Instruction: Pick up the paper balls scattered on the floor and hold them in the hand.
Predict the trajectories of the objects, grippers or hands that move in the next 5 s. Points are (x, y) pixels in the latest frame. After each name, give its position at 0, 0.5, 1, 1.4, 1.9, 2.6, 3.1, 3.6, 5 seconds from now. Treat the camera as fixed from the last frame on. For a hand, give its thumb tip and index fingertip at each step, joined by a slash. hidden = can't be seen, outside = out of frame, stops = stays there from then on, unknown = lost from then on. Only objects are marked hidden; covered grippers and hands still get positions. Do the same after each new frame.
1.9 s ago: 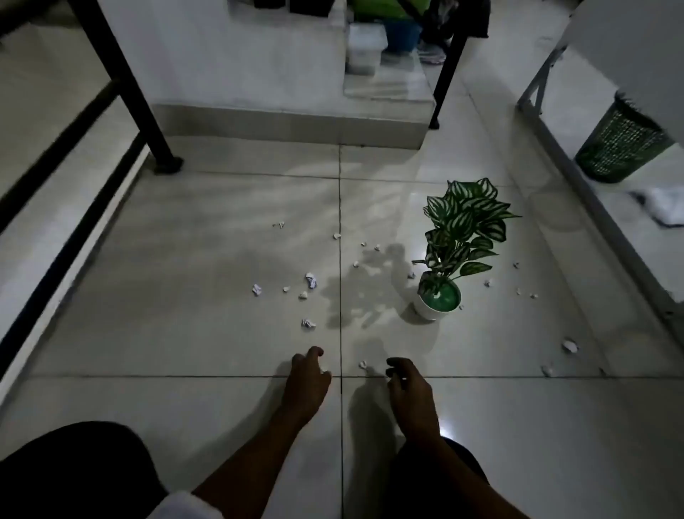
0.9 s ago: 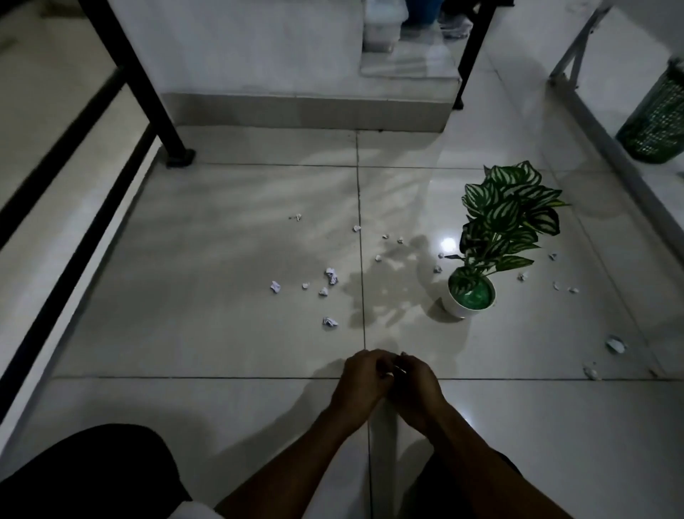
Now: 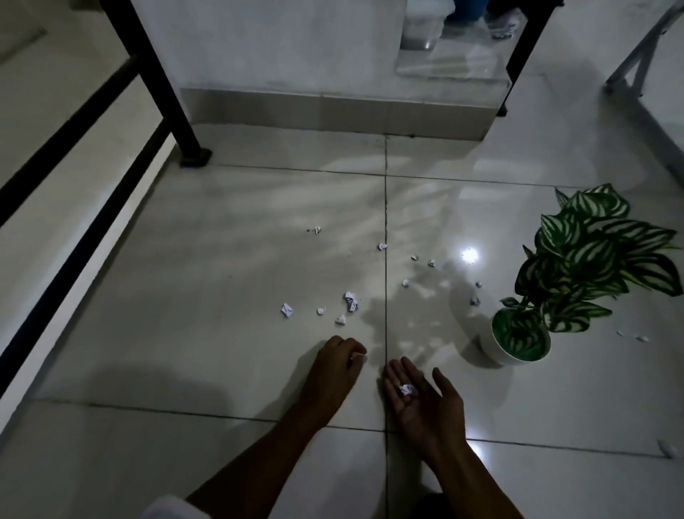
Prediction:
bunch of crumpled paper balls: hidden (397, 385) (402, 377) (395, 376) (397, 374) (389, 375) (394, 375) (407, 378) (366, 299)
crumpled paper ball: (406, 390) (391, 380) (394, 376) (388, 375) (387, 370) (380, 372) hidden hidden hidden
crumpled paper ball: (358, 356) (402, 388) (408, 381) (402, 379) (401, 374) (393, 374) hidden hidden hidden
crumpled paper ball: (351, 302) (351, 302) (351, 302) (351, 302) (351, 302) (351, 302) (364, 317) (379, 334) hidden
left hand: (360, 353)/(364, 349) (345, 332)/(350, 313) (334, 316)/(337, 311) (356, 333)/(360, 323) (347, 321)/(352, 319) (330, 336)/(338, 328) (357, 320)/(366, 300) (385, 335)/(389, 325) (318, 230)/(319, 225)
right hand: (425, 369)/(396, 363) (410, 360)/(385, 353) (418, 356)/(389, 348) (413, 351)/(384, 348) (408, 354)/(382, 343) (403, 349)/(372, 346) (402, 358)/(378, 348) (417, 359)/(391, 352) (368, 286)/(350, 282)

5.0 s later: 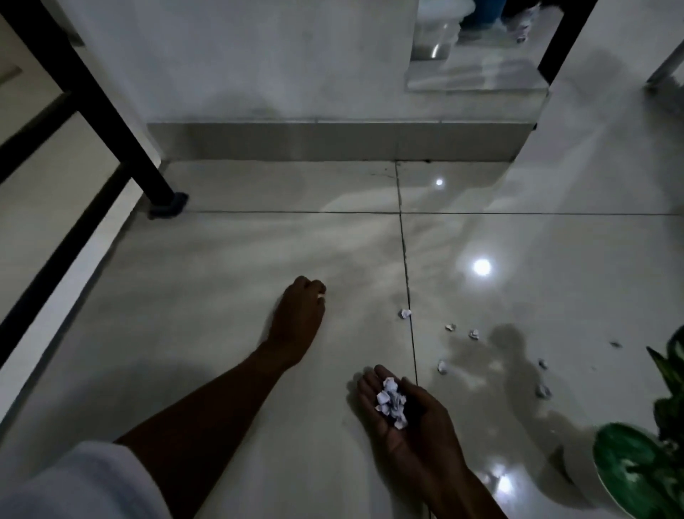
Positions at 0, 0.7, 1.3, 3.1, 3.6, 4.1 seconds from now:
bunch of crumpled paper balls: (391, 402) (429, 399) (470, 426) hidden hidden (520, 487)
left hand: (319, 297)/(321, 288) (398, 330)/(404, 324) (479, 437)/(477, 415) (533, 437)/(526, 424) (551, 395)/(555, 358) (535, 424)/(539, 417)
right hand: (393, 383)/(366, 374) (427, 377)/(416, 369) (464, 399)/(449, 384) unknown

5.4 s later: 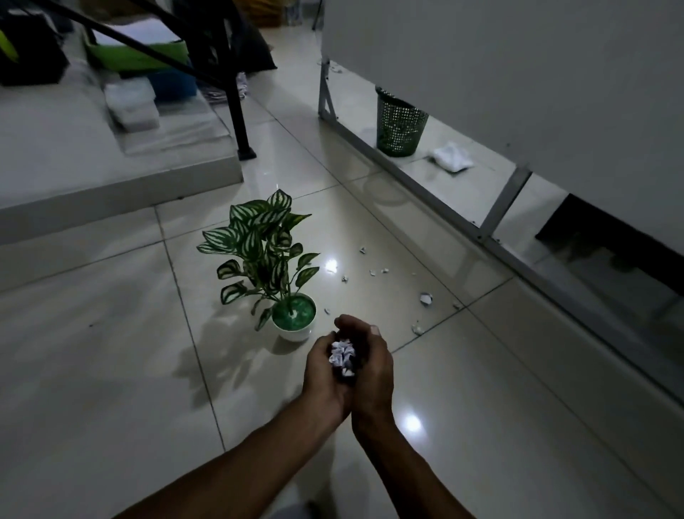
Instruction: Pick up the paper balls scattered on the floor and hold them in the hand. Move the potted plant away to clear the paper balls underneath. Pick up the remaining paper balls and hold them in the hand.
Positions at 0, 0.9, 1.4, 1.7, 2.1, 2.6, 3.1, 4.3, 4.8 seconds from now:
potted plant with striped leaves: (273, 268) (264, 267) (203, 285) (164, 297) (158, 299) stops
bunch of crumpled paper balls: (342, 356) (305, 392) (302, 385) (301, 382) (280, 379) (274, 374) (280, 354) (286, 332) (280, 331)
left hand: (340, 334)/(351, 327) (301, 375)/(310, 372) unknown
right hand: (367, 332)/(342, 322) (268, 340)/(299, 290) unknown

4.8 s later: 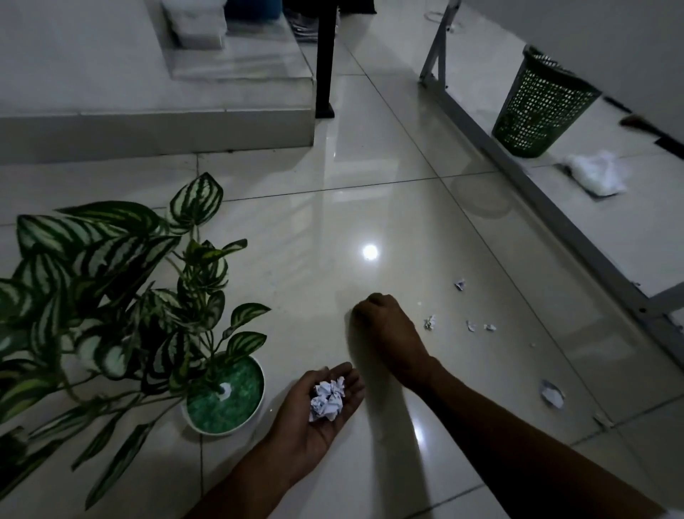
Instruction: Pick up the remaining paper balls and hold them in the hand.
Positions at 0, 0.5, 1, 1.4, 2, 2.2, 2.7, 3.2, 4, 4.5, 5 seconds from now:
bunch of crumpled paper balls: (327, 399) (336, 402) (337, 393) (330, 396) (345, 389) (349, 388) (350, 390) (350, 394) (364, 391) (369, 394) (379, 388)
crumpled paper ball: (381, 313) (382, 341) hidden hidden hidden hidden hidden hidden hidden hidden hidden
left hand: (328, 372)/(355, 372) (336, 377)/(363, 377) (335, 369)/(363, 365) (330, 372)/(356, 370) (346, 362)/(366, 361) (353, 363)/(376, 360) (351, 364)/(380, 367) (351, 368)/(379, 370) (369, 366)/(394, 366) (370, 369)/(399, 373) (381, 364)/(409, 370)
right hand: (366, 324)/(358, 315) (384, 339)/(380, 333) (377, 321)/(370, 312) (368, 318)/(363, 319) (373, 364)/(362, 360) (382, 362)/(377, 356) (445, 317)/(435, 311) (426, 299)/(422, 299) (399, 369)/(397, 369) (433, 332)/(418, 326) (469, 301)/(459, 298)

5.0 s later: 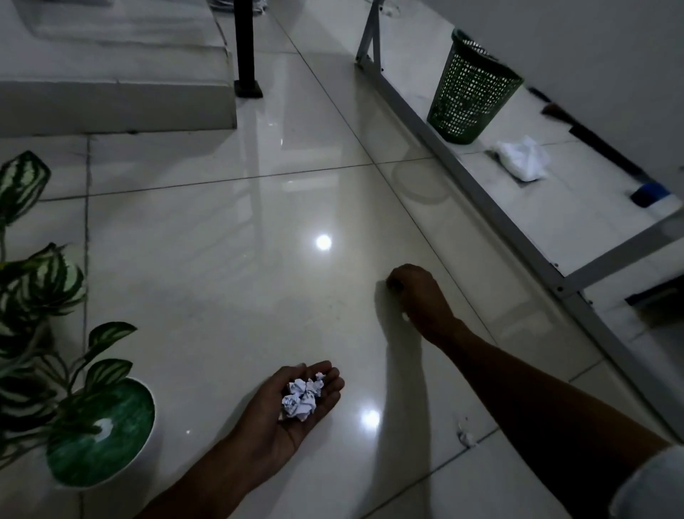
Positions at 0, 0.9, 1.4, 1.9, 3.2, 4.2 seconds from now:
bunch of crumpled paper balls: (302, 397) (331, 413) (351, 409) (357, 399) (360, 409) (369, 395)
small paper scrap: (395, 331) (379, 353) hidden hidden hidden hidden
left hand: (305, 370)/(335, 374) (335, 388)/(360, 390) (361, 381)/(377, 386) (366, 375)/(384, 377) (366, 383)/(391, 390) (372, 368)/(395, 379)
right hand: (402, 292)/(392, 289) (379, 360)/(377, 351) (387, 401)/(364, 385) (412, 348)/(408, 339) (391, 374)/(378, 378) (429, 331)/(421, 331)

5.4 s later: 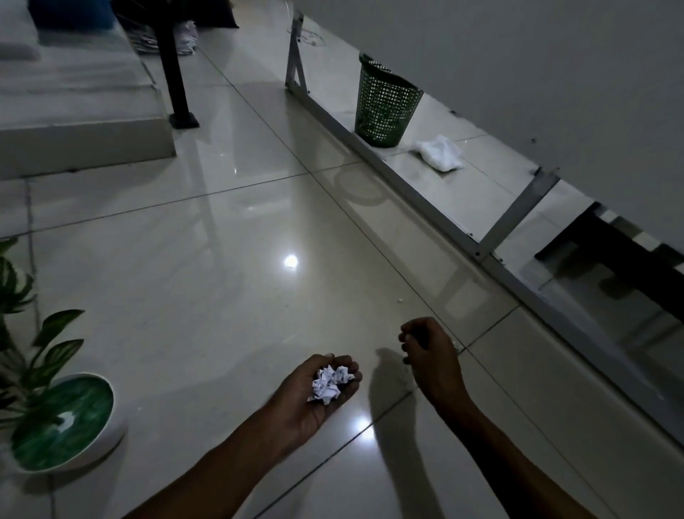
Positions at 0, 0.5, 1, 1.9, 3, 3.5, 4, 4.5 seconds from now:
bunch of crumpled paper balls: (330, 383) (341, 387) (336, 386) (344, 405) (333, 417) (340, 414) (352, 409) (365, 422)
large crumpled paper ball: hidden hidden hidden hidden hidden (331, 426) (333, 425) (344, 436)
left hand: (334, 359)/(351, 368) (344, 364)/(361, 370) (337, 363)/(357, 371) (347, 386)/(364, 389) (340, 388)/(358, 395) (348, 388)/(366, 387) (357, 390)/(380, 385) (365, 401)/(394, 400)
right hand: (407, 335)/(401, 329) (426, 317)/(414, 300) (411, 305)/(407, 304) (414, 372)/(405, 365) (331, 414)/(325, 397) (363, 383)/(343, 366) (457, 349)/(448, 340) (476, 395)/(470, 388)

